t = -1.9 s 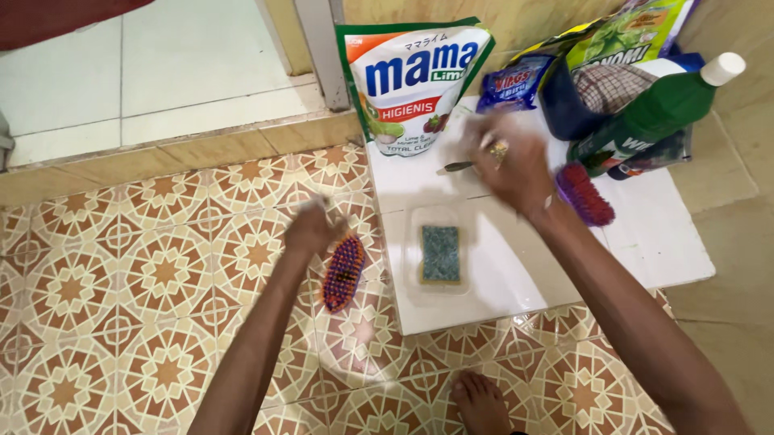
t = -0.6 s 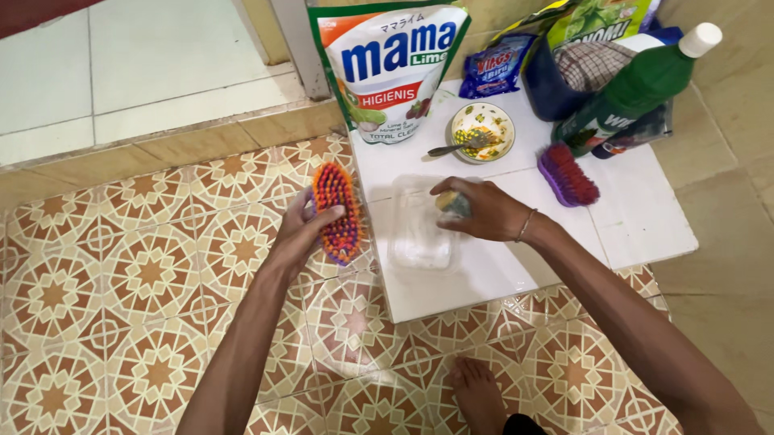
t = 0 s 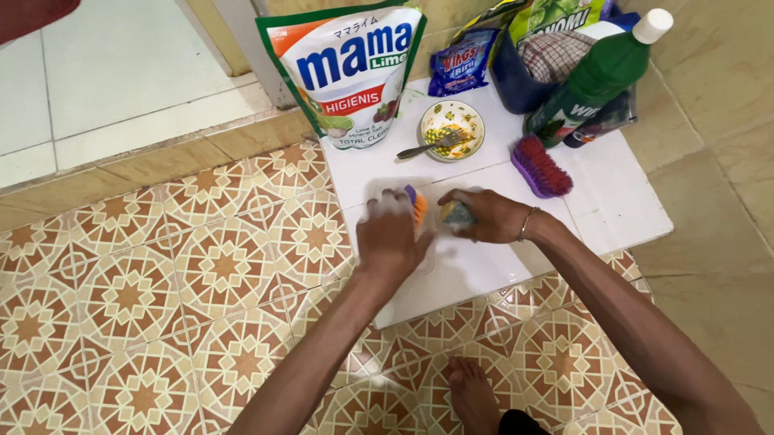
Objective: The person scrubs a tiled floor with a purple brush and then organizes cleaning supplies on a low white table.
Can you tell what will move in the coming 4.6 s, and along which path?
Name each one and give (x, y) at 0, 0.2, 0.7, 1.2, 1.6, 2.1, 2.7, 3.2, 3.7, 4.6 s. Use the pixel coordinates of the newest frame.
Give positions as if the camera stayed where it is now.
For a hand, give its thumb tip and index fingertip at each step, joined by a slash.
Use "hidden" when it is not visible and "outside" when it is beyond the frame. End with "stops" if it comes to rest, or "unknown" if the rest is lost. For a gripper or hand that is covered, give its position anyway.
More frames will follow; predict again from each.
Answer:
purple scrub brush with orange bristles: (414, 210) (415, 220) (415, 233) (422, 229) (424, 217) (425, 215) (422, 216) (410, 210) (405, 204) (412, 206)
green and yellow sponge: (455, 214) (459, 220) (450, 225) (452, 225) (454, 220) (454, 216) (463, 221) (461, 242) stops
clear plastic container: (394, 217) (394, 217) (394, 217) (394, 217) (394, 217) (394, 217) (394, 217) (394, 217) (394, 217) (407, 207)
left hand: (431, 235)/(398, 198) (420, 244)/(397, 202) (423, 244)/(404, 213) (431, 241)/(396, 202) (437, 225)/(408, 198) (435, 230)/(405, 229) (433, 232)/(404, 225) (416, 227)/(398, 221) (411, 229)/(393, 215) (406, 244)/(420, 208)
right hand: (455, 233)/(443, 203) (458, 240)/(443, 212) (447, 246)/(438, 217) (439, 233)/(437, 216) (439, 230)/(437, 211) (437, 232)/(441, 216) (457, 239)/(447, 199) (423, 214)/(432, 208) (428, 214)/(435, 215) (433, 222)/(433, 220)

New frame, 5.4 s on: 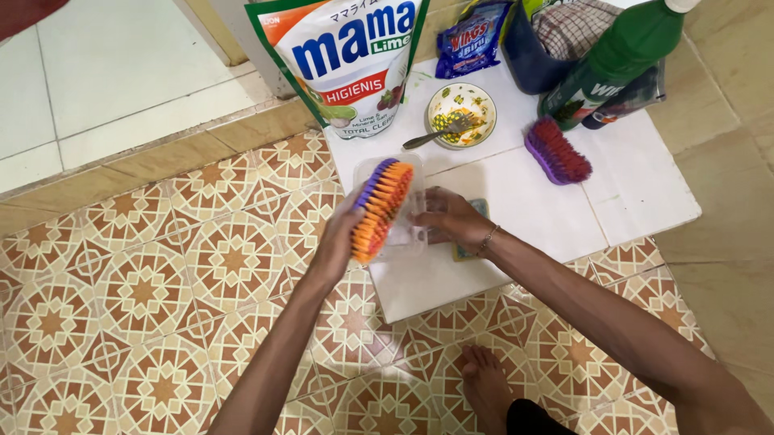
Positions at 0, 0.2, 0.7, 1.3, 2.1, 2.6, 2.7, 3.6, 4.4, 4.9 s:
purple scrub brush with orange bristles: (381, 209) (362, 214) (373, 215) (370, 232) (341, 264) (327, 271) (324, 266) (337, 256) (327, 248) (290, 275)
clear plastic container: (399, 213) (396, 215) (398, 200) (397, 203) (400, 216) (386, 224) (388, 233) stops
left hand: (360, 212)/(370, 185) (340, 213)/(350, 186) (384, 250)/(372, 205) (370, 270)/(374, 224) (315, 263)/(337, 238) (313, 286)/(329, 241) (331, 280)/(335, 239) (319, 249)/(344, 235) (285, 245)/(331, 230) (276, 272)/(284, 254)
right hand: (416, 219)/(414, 200) (418, 217)/(418, 199) (418, 210)/(423, 191) (415, 202)/(421, 177) (419, 207)/(426, 188) (415, 220)/(419, 188) (409, 224)/(408, 192) (405, 268)/(386, 238) (356, 297)/(328, 257) (345, 314)/(326, 296)

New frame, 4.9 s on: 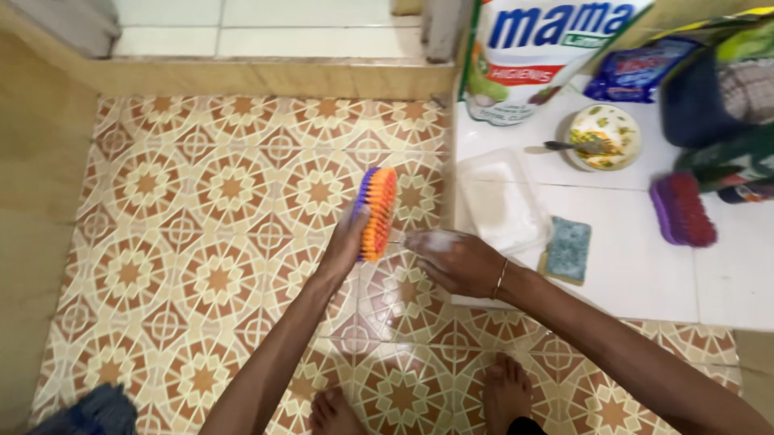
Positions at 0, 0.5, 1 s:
purple scrub brush with orange bristles: (375, 214) (354, 232) (361, 238)
left hand: (366, 206)/(374, 193) (356, 253)/(358, 225) (356, 253)/(370, 229)
right hand: (421, 266)/(408, 243) (428, 287)/(420, 263) (428, 277)/(424, 253)

